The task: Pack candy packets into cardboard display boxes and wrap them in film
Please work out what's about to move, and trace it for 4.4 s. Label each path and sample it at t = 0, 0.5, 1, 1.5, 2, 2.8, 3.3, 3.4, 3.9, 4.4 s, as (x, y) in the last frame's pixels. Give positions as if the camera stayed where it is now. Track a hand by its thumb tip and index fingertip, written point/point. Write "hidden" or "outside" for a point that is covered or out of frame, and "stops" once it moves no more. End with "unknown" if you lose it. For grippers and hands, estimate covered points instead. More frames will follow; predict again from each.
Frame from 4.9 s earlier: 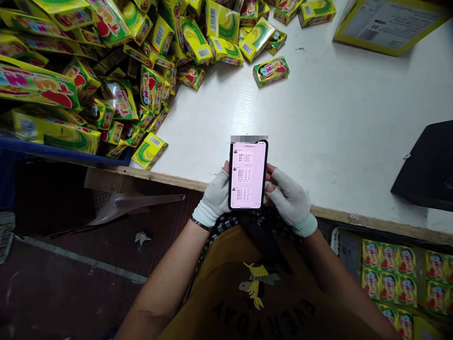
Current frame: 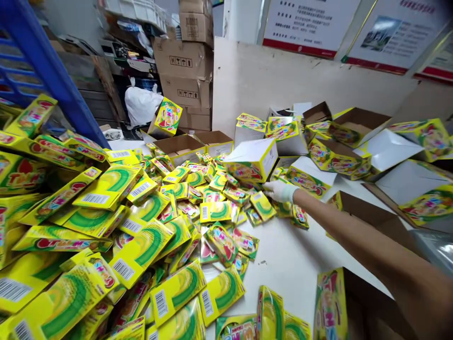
open yellow display box with brown interior: (357, 310) (357, 310) (357, 310) outside hidden hidden hidden hidden hidden hidden
yellow display box with white underside: (251, 161) (264, 193) stops
right hand: (265, 193)/(261, 190) (316, 195)/(309, 191) (310, 268)/(297, 245) unknown

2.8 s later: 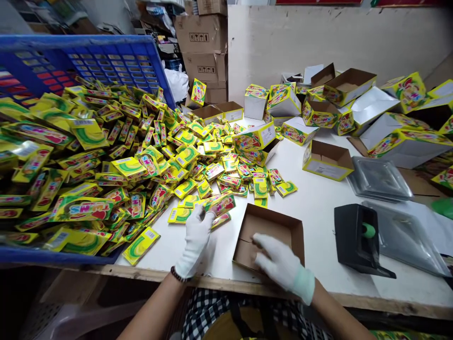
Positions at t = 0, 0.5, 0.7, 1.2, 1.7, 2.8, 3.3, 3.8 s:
yellow-green candy packet: (222, 204) (260, 251) (253, 261) (249, 264) stops
yellow-green candy packet: (219, 221) (219, 221) (219, 221) (221, 216) (258, 218) (245, 242) stops
yellow-green candy packet: hidden (207, 204) (207, 204) (207, 204) (208, 202) (255, 204) (244, 226) (242, 226)
left hand: (218, 210)/(219, 207) (234, 246)/(233, 234) (241, 261)/(239, 245) (215, 225)/(213, 212) (228, 223)/(221, 207) (247, 243)/(245, 233) (270, 276)/(257, 261) (273, 282)/(254, 267)
right hand: (249, 256)/(248, 245) (265, 251)/(261, 247) (256, 259)/(252, 252) (252, 263)/(251, 253) (259, 226)/(255, 213) (258, 212)/(255, 196) (250, 223)/(246, 220) (252, 229)/(248, 223)

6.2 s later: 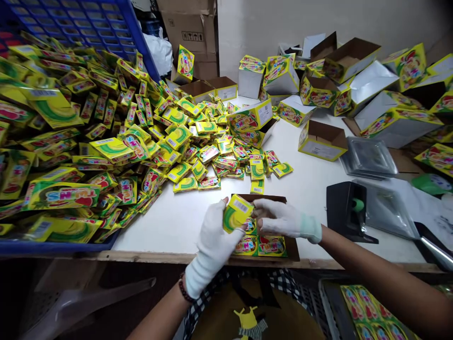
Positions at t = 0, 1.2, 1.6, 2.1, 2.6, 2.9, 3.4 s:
yellow-green candy packet: (237, 213) (268, 226) stops
yellow-green candy packet: (209, 183) (213, 182) (218, 186) (284, 209) (279, 206) stops
left hand: (242, 225)/(229, 201) (209, 189)/(211, 177) (216, 193)/(215, 180) (274, 205)/(277, 203) (270, 206)/(274, 204) (273, 209)/(277, 207) (280, 227)/(284, 214)
right hand: (256, 224)/(251, 213) (270, 223)/(261, 213) (261, 204)/(260, 203) (300, 199)/(299, 198) (292, 231)/(288, 227) stops

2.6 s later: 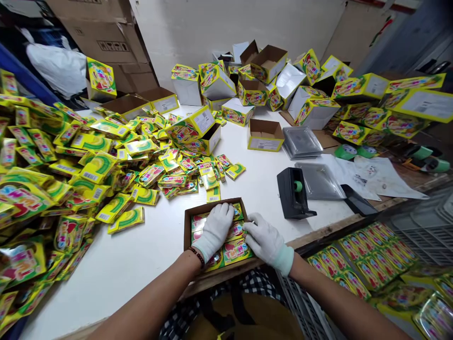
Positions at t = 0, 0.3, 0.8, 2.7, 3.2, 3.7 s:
stack of candy packets: hidden hidden hidden hidden (183, 185) (214, 171)
left hand: (226, 216)/(231, 211) (229, 218)/(234, 213) (239, 234)/(242, 219) (218, 181)/(206, 170) (183, 183)/(184, 185) (205, 170)/(209, 170)
right hand: (247, 235)/(244, 233) (247, 237)/(243, 233) (245, 236)/(244, 234) (289, 161)/(280, 155) unknown

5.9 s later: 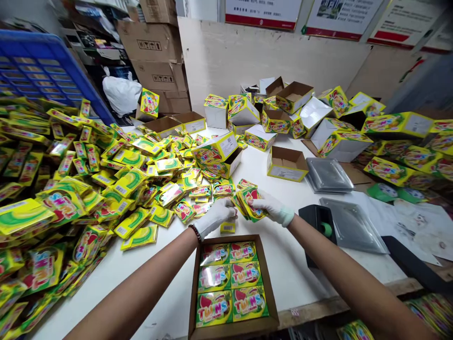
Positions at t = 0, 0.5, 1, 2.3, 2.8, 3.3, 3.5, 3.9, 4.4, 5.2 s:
stack of candy packets: (248, 202) (253, 217) hidden (223, 316) stops
stack of candy packets: hidden hidden hidden hidden (192, 230) (214, 217) (220, 228) (210, 223) (206, 227) (205, 226)
left hand: (239, 208)/(236, 207) (231, 206)/(230, 197) (179, 284)/(202, 261) (185, 217)/(191, 208) (188, 233)/(185, 222) unknown
right hand: (249, 205)/(247, 198) (254, 226)/(252, 204) unknown

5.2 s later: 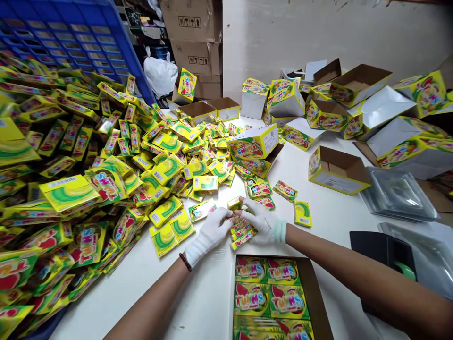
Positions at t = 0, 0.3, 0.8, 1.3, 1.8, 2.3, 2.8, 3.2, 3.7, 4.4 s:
stack of candy packets: (242, 230) (237, 222) (237, 219) (238, 221) (241, 222) (247, 218) (259, 308) (256, 299) (258, 312) (258, 312)
yellow-green candy packet: hidden hidden hidden hidden hidden hidden (267, 211) (267, 211) (267, 211) (244, 220)
left hand: (230, 215)/(230, 216) (231, 203)/(231, 199) (231, 204)/(233, 198) (233, 205)/(240, 203) (233, 212)/(230, 202) unknown
right hand: (246, 239)/(236, 212) (245, 230)/(235, 211) (240, 227)/(232, 209) (242, 229)/(233, 215) (246, 237)/(240, 207) (248, 231)/(245, 208) (251, 309)/(249, 305) (243, 312)/(242, 288) (245, 275)/(241, 269) (249, 225)/(252, 218)

